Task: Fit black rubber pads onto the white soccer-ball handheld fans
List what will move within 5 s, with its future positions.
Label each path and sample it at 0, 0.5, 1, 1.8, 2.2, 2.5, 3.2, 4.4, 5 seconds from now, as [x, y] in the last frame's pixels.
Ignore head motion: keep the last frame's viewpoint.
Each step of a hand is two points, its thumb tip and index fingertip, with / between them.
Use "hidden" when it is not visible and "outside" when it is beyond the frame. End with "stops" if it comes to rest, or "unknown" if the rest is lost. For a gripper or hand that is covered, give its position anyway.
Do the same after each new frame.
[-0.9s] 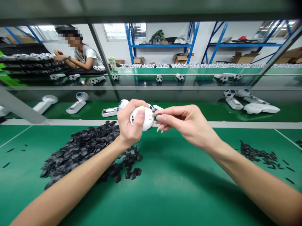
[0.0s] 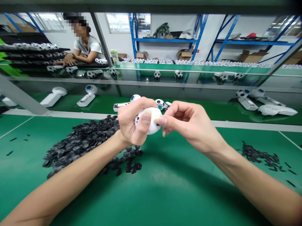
white soccer-ball handheld fan: [150, 121] [149, 120] [151, 124] [149, 109] [147, 110] [150, 95] [154, 93] [153, 90] [155, 93]
black rubber pad: hidden hidden hidden [140, 155] [138, 150] [165, 110] [162, 109] hidden hidden
black rubber pad: hidden hidden hidden hidden hidden hidden hidden [134, 171] [157, 149]
left hand: [149, 113]/[160, 114] [150, 118]/[158, 115] [158, 120]/[159, 125] [149, 87]/[146, 100] [155, 91]/[149, 112] [161, 107]/[156, 90] [173, 109]/[162, 104] [161, 95]/[158, 93] [161, 97]/[157, 83]
right hand: [149, 125]/[165, 125] [145, 126]/[164, 129] [149, 135]/[165, 121] [143, 153]/[145, 155] [142, 148]/[145, 152] [165, 109]/[168, 113] [157, 112]/[162, 115] [134, 172]/[138, 170] [161, 147]/[167, 154]

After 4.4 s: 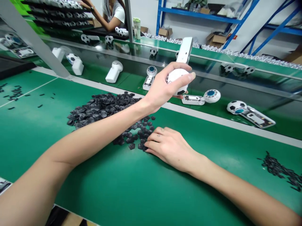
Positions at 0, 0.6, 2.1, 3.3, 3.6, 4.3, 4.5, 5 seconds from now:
white soccer-ball handheld fan: [181, 70] [191, 71] [263, 57] hidden [188, 67] [196, 87] stops
white soccer-ball handheld fan: [114, 72] [114, 72] [114, 72] hidden hidden [156, 81] [156, 68] [162, 67]
black rubber pad: [145, 148] [171, 134] [192, 103] hidden hidden hidden hidden hidden
left hand: [198, 74]/[191, 73] [200, 75]/[194, 59] [195, 98]/[195, 72] [205, 70]/[199, 76] [182, 70]/[174, 74] [166, 73]/[162, 72] [169, 60]/[160, 63] [181, 46]/[175, 57]
right hand: [145, 149]/[148, 148] [176, 133]/[180, 142] [187, 106]/[196, 113] [182, 100]/[194, 100] [247, 60]/[243, 80] [164, 129]/[163, 131] [156, 138]/[153, 138] [148, 148]/[149, 147]

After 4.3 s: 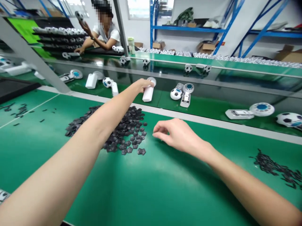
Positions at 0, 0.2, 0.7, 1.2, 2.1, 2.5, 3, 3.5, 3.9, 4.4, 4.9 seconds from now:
white soccer-ball handheld fan: [149, 90] [147, 79] [146, 80] [148, 88] [159, 105] [161, 105] [160, 105] [157, 102] [157, 102] [157, 113] [165, 123]
black rubber pad: [143, 152] [143, 152] [140, 154] [139, 152] [170, 96] [169, 97] hidden hidden hidden hidden hidden
black rubber pad: hidden hidden [140, 153] [140, 153] [140, 153] [140, 153] [140, 153] [147, 154] [148, 155] [171, 112] [168, 110]
left hand: [157, 83]/[153, 82] [156, 72]/[150, 74] [158, 62]/[156, 71] [163, 72]/[161, 77] [170, 84]/[163, 88] [168, 82]/[166, 86] [174, 94]/[167, 89] [174, 91]/[165, 86] [174, 91]/[166, 86] [163, 86]/[160, 91] [172, 91]/[168, 97]
right hand: [154, 135]/[154, 136] [148, 144]/[146, 144] [140, 154]/[143, 153] [140, 153]/[142, 152] [168, 95]/[170, 97] [165, 96]/[172, 101] [175, 96]/[173, 100] [148, 153]/[147, 151] [144, 153]/[145, 153] [161, 112]/[161, 110] [164, 103]/[169, 107]

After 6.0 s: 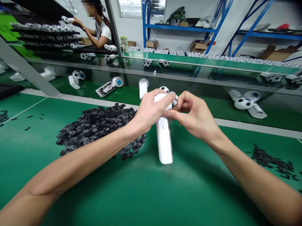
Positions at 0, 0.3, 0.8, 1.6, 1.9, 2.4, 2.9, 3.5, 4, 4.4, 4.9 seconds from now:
white soccer-ball handheld fan: [163, 127] [164, 126] [131, 75] [156, 101] [156, 103] [161, 104] [161, 107] [162, 106] [163, 110] [164, 116] [163, 114]
black rubber pad: hidden hidden hidden [146, 145] [159, 126] [165, 118] [173, 106] [171, 111] [172, 114] [173, 115] [174, 117]
left hand: [177, 96]/[173, 101] [177, 93]/[172, 100] [133, 38]/[124, 51] [170, 87]/[164, 87] [164, 80]/[164, 88] [170, 87]/[168, 93] [173, 88]/[168, 99] [163, 93]/[170, 101] [165, 100]/[172, 105] [174, 108]/[177, 115] [184, 104]/[177, 115]
right hand: [159, 114]/[180, 110] [160, 108]/[179, 107] [152, 127]/[153, 130] [146, 145]/[147, 146] [158, 127]/[156, 130] [161, 125]/[162, 122] [174, 106]/[171, 108] [166, 114]/[174, 115] [163, 115]/[175, 121] [166, 129]/[182, 116] [160, 120]/[184, 115]

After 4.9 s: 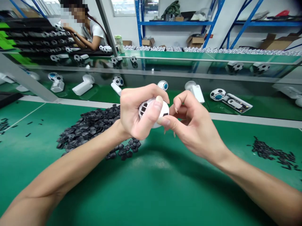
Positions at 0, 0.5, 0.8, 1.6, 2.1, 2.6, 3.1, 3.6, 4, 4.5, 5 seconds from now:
white soccer-ball handheld fan: [155, 113] [138, 86] [148, 99] [151, 94] [151, 78] [159, 76] [154, 73] [145, 69] [140, 67] [141, 70] [141, 70]
black rubber pad: hidden [144, 134] [149, 128] [170, 96] [174, 88] [168, 96] hidden hidden hidden hidden hidden
left hand: [173, 101]/[170, 112] [121, 47]/[131, 64] [146, 66]/[145, 84] [157, 79]/[152, 94] [165, 94]/[158, 80] [164, 86]/[167, 89] [166, 88]/[159, 86] [158, 74]/[151, 61] [152, 78]/[143, 63] [151, 75]/[145, 72] [152, 77]/[146, 72]
right hand: [151, 119]/[178, 112] [145, 137]/[148, 136] [144, 137]/[145, 143] [168, 95]/[173, 100] [169, 87]/[176, 94] [162, 94]/[171, 102] [173, 88]/[170, 96] [145, 127]/[143, 126] [144, 123]/[143, 129] [144, 128]/[144, 126] [142, 126]/[142, 128]

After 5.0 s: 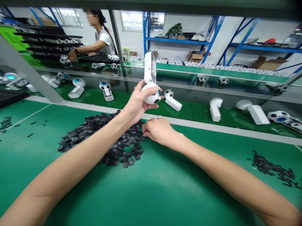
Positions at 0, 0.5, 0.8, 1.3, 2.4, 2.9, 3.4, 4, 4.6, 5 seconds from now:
white soccer-ball handheld fan: [151, 82] [152, 82] [151, 83] [153, 77] [173, 87] [176, 87] [175, 86] [189, 108] [168, 98] [174, 105]
white soccer-ball handheld fan: [131, 92] [131, 92] [131, 92] [131, 92] [131, 92] [131, 92] [131, 92] [131, 92] [131, 92] [193, 95]
black rubber pad: [144, 134] [154, 138] [153, 139] [162, 118] [166, 113] [167, 114] [168, 114] hidden hidden hidden
left hand: [161, 89]/[155, 83] [161, 88]/[155, 85] [161, 89]/[155, 86] [165, 94]/[158, 81] [161, 101]/[164, 104] [160, 99]/[165, 105] [157, 98]/[163, 105] [191, 113]/[171, 113] [174, 97]/[166, 104] [177, 84]/[171, 87]
right hand: [146, 133]/[146, 135] [154, 135]/[154, 137] [154, 138]/[155, 139] [159, 123]/[159, 120] [160, 113]/[170, 118] [161, 114]/[171, 118] [161, 115]/[172, 118] [162, 126]/[167, 119] [176, 103]/[180, 103] [193, 101]/[190, 101]

